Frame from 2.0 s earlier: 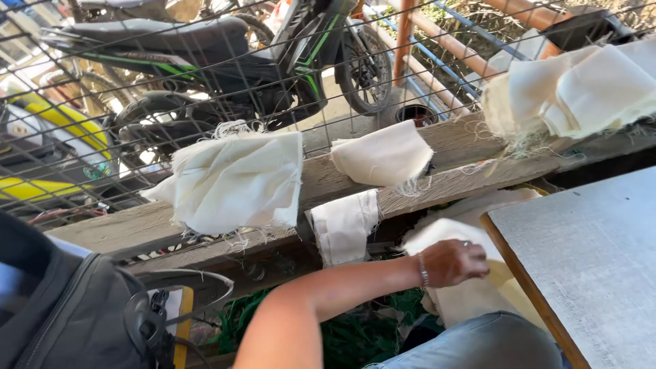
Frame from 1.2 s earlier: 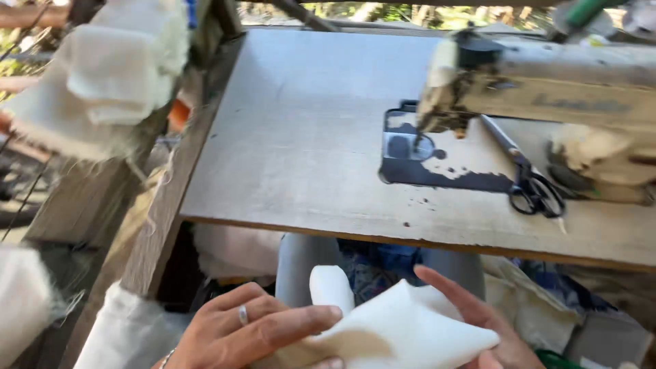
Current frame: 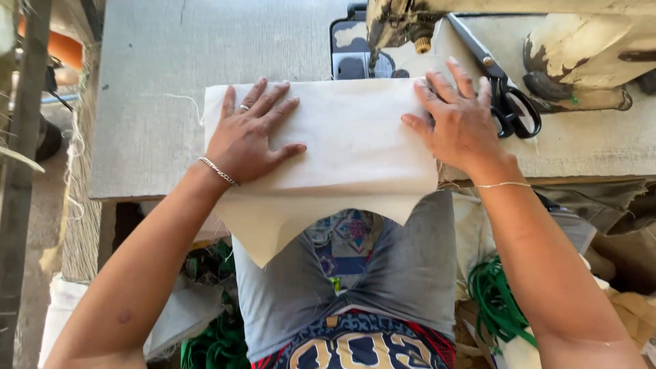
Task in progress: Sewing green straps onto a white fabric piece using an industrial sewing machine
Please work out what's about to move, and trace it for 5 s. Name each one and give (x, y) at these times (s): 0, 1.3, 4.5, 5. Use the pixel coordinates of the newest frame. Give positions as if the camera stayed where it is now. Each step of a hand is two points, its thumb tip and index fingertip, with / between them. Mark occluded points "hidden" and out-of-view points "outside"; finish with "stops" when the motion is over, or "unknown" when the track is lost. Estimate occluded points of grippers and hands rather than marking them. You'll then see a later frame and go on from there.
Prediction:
large white fabric panel: (328, 154) (321, 149) (316, 175) (316, 175)
left hand: (304, 152)/(298, 105) (296, 143)/(289, 95) unknown
right hand: (405, 121)/(415, 92) (402, 108)/(416, 77) (427, 122)/(446, 82) (427, 121)/(443, 87)

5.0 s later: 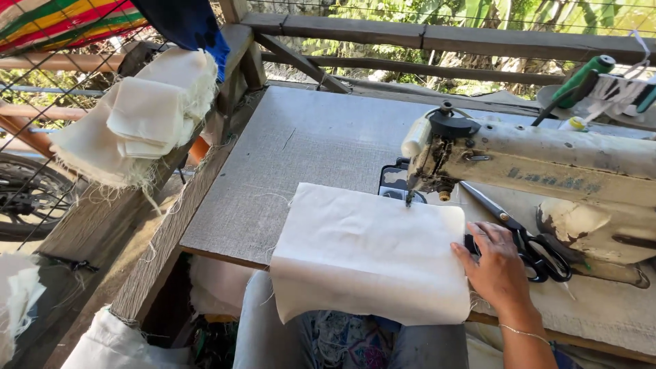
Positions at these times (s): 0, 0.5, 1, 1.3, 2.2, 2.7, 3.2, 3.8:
small white fabric pocket piece: hidden (127, 326) (383, 350) (394, 331) (389, 231) (393, 236) (385, 235) (377, 234)
right hand: (455, 248)/(470, 224) (473, 258)/(482, 240) (436, 353)/(425, 329) (433, 325)/(434, 314) (424, 217)/(423, 202) (418, 234)/(423, 216) (399, 249)/(419, 225) (386, 276)/(397, 241)

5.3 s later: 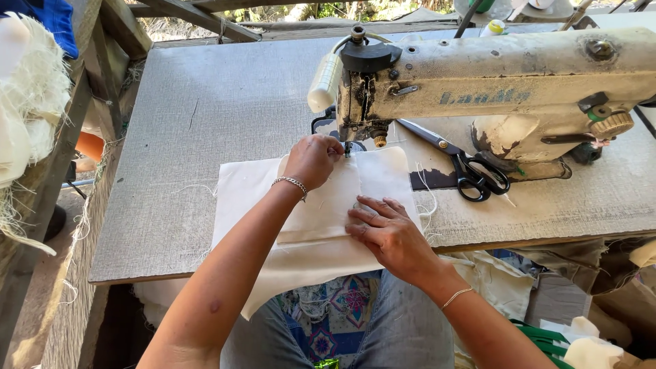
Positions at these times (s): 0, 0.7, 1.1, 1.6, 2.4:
left hand: (336, 155)/(343, 155) (336, 212)/(332, 184) (299, 213)/(283, 173) (300, 219)/(284, 172) (298, 218)/(282, 172)
right hand: (356, 233)/(342, 230) (359, 238)/(347, 230) (357, 246)/(349, 234) (358, 288)/(353, 236) (353, 289)/(352, 235)

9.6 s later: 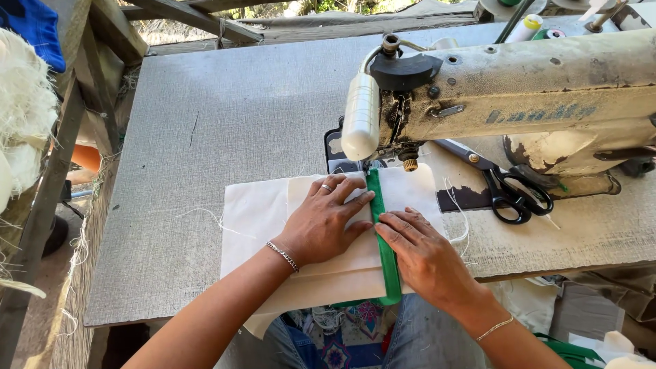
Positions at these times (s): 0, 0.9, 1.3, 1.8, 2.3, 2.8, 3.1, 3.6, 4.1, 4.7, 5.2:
large white fabric panel: (328, 246) (327, 246) (329, 243) (329, 245) (334, 253) (337, 242) (335, 240) (335, 225) (326, 229) (333, 201) (325, 199)
small white fabric pocket piece: (328, 217) (328, 216) (329, 207) (326, 210) (330, 216) (330, 200) (331, 199) (330, 174) (321, 177) (324, 143) (320, 146)
green strap: (387, 251) (386, 247) (384, 242) (385, 252) (384, 261) (383, 251) (383, 247) (381, 232) (380, 245) (378, 221) (376, 226)
left hand: (371, 223)/(373, 193) (368, 220)/(370, 199) (367, 211)/(364, 192) (374, 263)/(378, 231) (371, 290)/(378, 252) (366, 280)/(377, 246) (369, 285)/(378, 249) (365, 257)/(374, 223) (364, 294)/(379, 268) (357, 254)/(373, 228) (360, 314)/(380, 288)
right hand: (396, 241)/(376, 226) (396, 242)/(372, 228) (391, 231)/(371, 217) (385, 307)/(383, 267) (394, 319)/(382, 291) (397, 309)/(381, 288) (397, 310)/(382, 288) (387, 286)/(377, 260) (399, 321)/(381, 302) (382, 282)/(373, 258) (397, 321)/(381, 301)

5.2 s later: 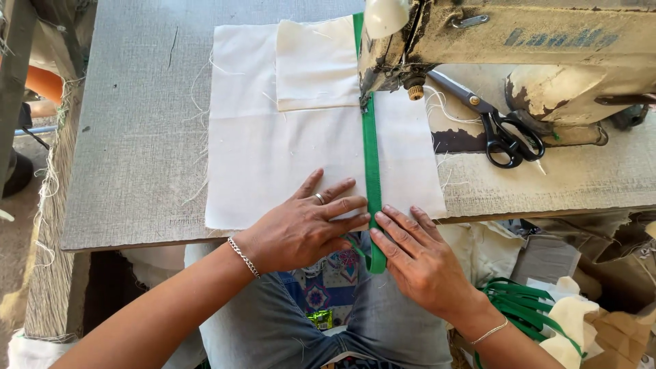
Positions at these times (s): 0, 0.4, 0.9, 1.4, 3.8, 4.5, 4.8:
large white fabric panel: (320, 128) (324, 114) (323, 72) (320, 67) (417, 166) (421, 174) (420, 167)
small white fabric pocket piece: (318, 65) (317, 47) (314, 10) (312, 6) (445, 221) (444, 214) (447, 210)
green strap: (371, 159) (371, 148) (369, 133) (368, 130) (383, 189) stops
left hand: (350, 243)/(370, 221) (352, 227)/(370, 203) (349, 177)/(366, 148) (336, 91)/(340, 87) (385, 175)/(373, 140) (378, 177)/(375, 138) (376, 208)/(380, 171)
right hand: (385, 251)/(371, 232) (385, 232)/(371, 214) (379, 177)/(365, 158) (375, 237)/(386, 240) outside (409, 266)/(387, 236) (409, 264)/(386, 237)

